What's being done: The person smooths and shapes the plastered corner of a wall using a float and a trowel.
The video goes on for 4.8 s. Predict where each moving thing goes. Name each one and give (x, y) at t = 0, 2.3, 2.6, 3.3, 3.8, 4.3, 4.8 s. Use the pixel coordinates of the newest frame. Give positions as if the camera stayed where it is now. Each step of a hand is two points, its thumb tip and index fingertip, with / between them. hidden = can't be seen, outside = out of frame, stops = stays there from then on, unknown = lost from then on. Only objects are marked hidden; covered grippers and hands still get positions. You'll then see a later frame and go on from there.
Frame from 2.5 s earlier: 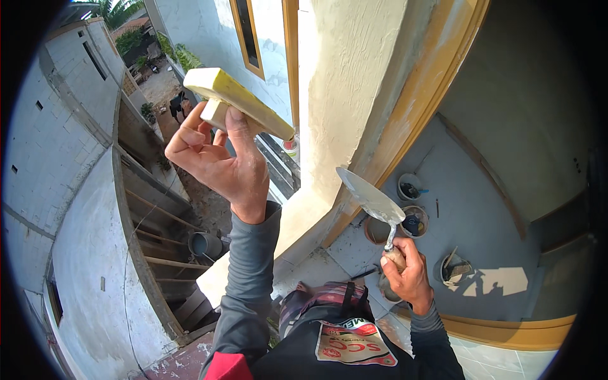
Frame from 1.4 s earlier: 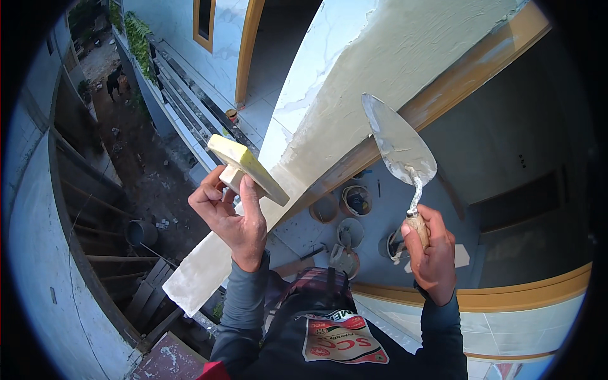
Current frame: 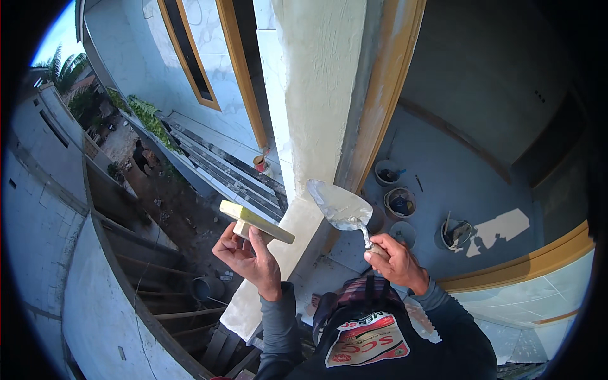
yellow plastering float: (257, 222) (269, 220) (276, 236) (275, 253) (275, 255) (272, 256) (269, 257)
metal trowel with wooden handle: (351, 218) (400, 157) (430, 158) (368, 221) (359, 213) (359, 213) (362, 182)
left hand: (253, 228)/(237, 240) (264, 224)/(247, 233) (266, 242)/(251, 249) (264, 259)/(251, 261) (265, 258)/(252, 261) unknown
right hand: (368, 253)/(370, 241) (413, 199)/(398, 192) (451, 209)/(442, 197) (382, 257)/(387, 241) (375, 247)/(379, 234) (373, 249)/(377, 235) (370, 233)/(377, 220)

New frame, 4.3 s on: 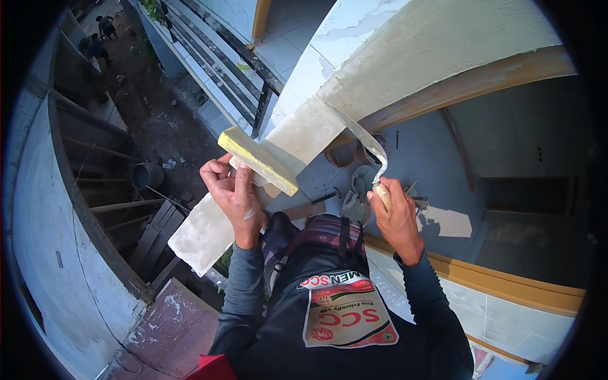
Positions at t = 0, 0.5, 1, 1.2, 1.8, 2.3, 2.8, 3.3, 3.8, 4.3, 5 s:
yellow plastering float: (253, 161) (248, 162) (245, 154) (245, 154) (251, 154) (275, 146) (306, 110) (294, 106) (287, 111) (248, 78) (294, 113)
metal trowel with wooden handle: (372, 147) (404, 119) (358, 135) (407, 120) (384, 133) (367, 145) (428, 145) (374, 167) (325, 167) (309, 162) (281, 174)
right hand: (373, 193)/(383, 180) (389, 178)/(401, 167) (351, 182)/(363, 173) (383, 179)/(398, 167) (378, 182)/(387, 173) (363, 190)/(372, 182) (417, 208)/(425, 191) (378, 214)/(380, 203) (334, 208)/(331, 197) (320, 192)/(310, 189) (293, 196)/(282, 198)

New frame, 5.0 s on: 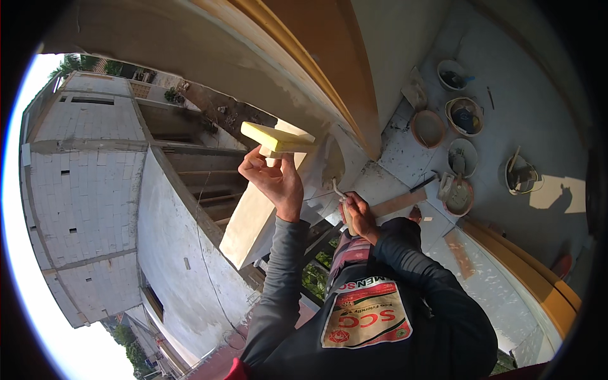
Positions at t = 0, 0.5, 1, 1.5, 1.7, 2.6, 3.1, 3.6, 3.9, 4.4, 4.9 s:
yellow plastering float: (276, 140) (265, 126) (278, 133) (275, 123) (284, 117) (225, 85) (150, 93) (245, 103) (94, 58) (261, 99) (227, 128)
metal trowel with wooden handle: (333, 178) (345, 173) (355, 170) (373, 168) (376, 167) (374, 170) (382, 171) (373, 167) (377, 160) (377, 152) outside
left hand: (290, 148)/(262, 155) (276, 131)/(256, 143) (291, 140)/(269, 149) (285, 132)/(260, 136) (294, 126)/(270, 133) (245, 99)/(212, 116) (172, 93)/(138, 131) (248, 109)/(226, 118) (112, 60)/(78, 101) (261, 105)/(241, 111) (236, 137)/(211, 152)
right hand: (348, 197)/(340, 200) (361, 197)/(351, 199) (372, 196)/(364, 195) (389, 198)/(379, 195) (393, 199)/(383, 194) (395, 199)/(384, 195) (400, 198)/(391, 194) (397, 196)/(388, 193) (399, 190)/(390, 186) (403, 183)/(393, 180) (244, 29)/(239, 39)

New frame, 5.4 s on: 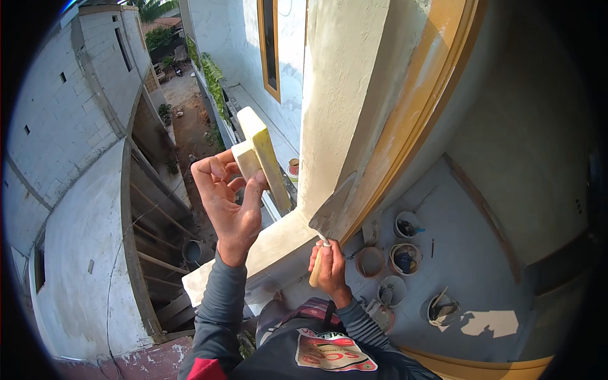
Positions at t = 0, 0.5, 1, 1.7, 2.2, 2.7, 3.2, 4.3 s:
yellow plastering float: (262, 157) (310, 147) (280, 186) (257, 192) (310, 167) (290, 191) (300, 237) (305, 233)
metal trowel with wooden handle: (326, 220) (343, 257) (341, 256) (329, 212) (323, 252) (332, 252) (357, 240) (355, 266)
left hand: (262, 171)/(226, 167) (311, 160)/(285, 151) (279, 195)/(269, 194) (262, 202)/(235, 203) (311, 186)/(286, 179) (290, 201)/(280, 197) (300, 250)/(278, 252) (310, 247)/(283, 244)
right hand: (325, 247)/(316, 244) (348, 286)/(339, 280) (349, 284)/(340, 279) (331, 237)/(321, 234) (326, 275)/(317, 272) (336, 280)/(328, 275) (365, 272)/(352, 267) (356, 297)/(369, 291)

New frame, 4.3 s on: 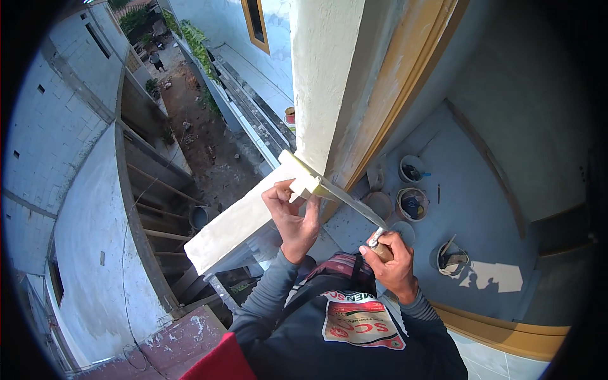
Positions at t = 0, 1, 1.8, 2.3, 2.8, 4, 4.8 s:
yellow plastering float: (306, 178) (295, 171) (294, 170) (308, 77) (285, 152) (290, 114) (292, 64)
metal trowel with wooden handle: (363, 211) (401, 182) (393, 180) (368, 214) (372, 213) (427, 164) (373, 171)
left hand: (313, 194)/(284, 192) (304, 185)/(276, 185) (302, 184)/(274, 182) (313, 107)/(272, 96) (287, 160)/(270, 153) (293, 122)/(267, 119) (283, 74)/(246, 66)
right hand: (366, 246)/(380, 238) (392, 239)/(403, 230) (381, 235)/(393, 227) (364, 259)/(375, 251) (367, 257)/(373, 252) (409, 216)/(414, 205) (400, 197)/(411, 187)

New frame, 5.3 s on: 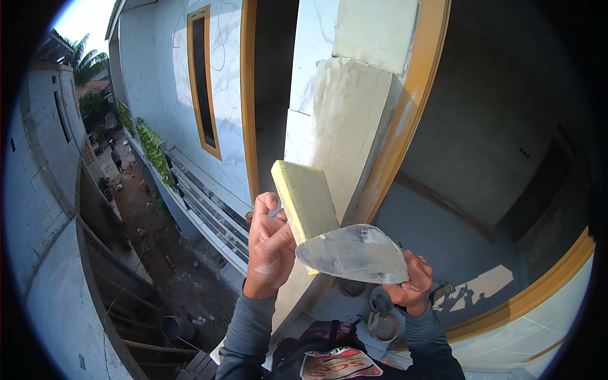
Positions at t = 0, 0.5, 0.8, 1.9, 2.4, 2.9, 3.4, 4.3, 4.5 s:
yellow plastering float: (306, 209) (323, 237) (315, 232) (292, 231) (304, 236) (308, 231) (304, 253) (291, 248) (288, 247)
metal trowel with wooden handle: (371, 258) (437, 148) (437, 141) (398, 215) (361, 246) (386, 257) (450, 145) (427, 178) (449, 160)
left hand: (295, 222)/(274, 204) (316, 245)/(288, 212) (312, 239)/(285, 210) (288, 234)/(267, 221) (275, 247)/(305, 227) (291, 245)/(300, 209) (301, 262)/(293, 213) (286, 257)/(279, 214) (285, 255)/(277, 214)
right hand: (380, 277)/(391, 263) (440, 208)/(438, 202) (448, 192)/(444, 192) (412, 266)/(414, 264) (372, 284)/(381, 266) (410, 277)/(419, 267) (464, 204)/(461, 201) (448, 227)/(446, 229) (471, 223)/(465, 224)

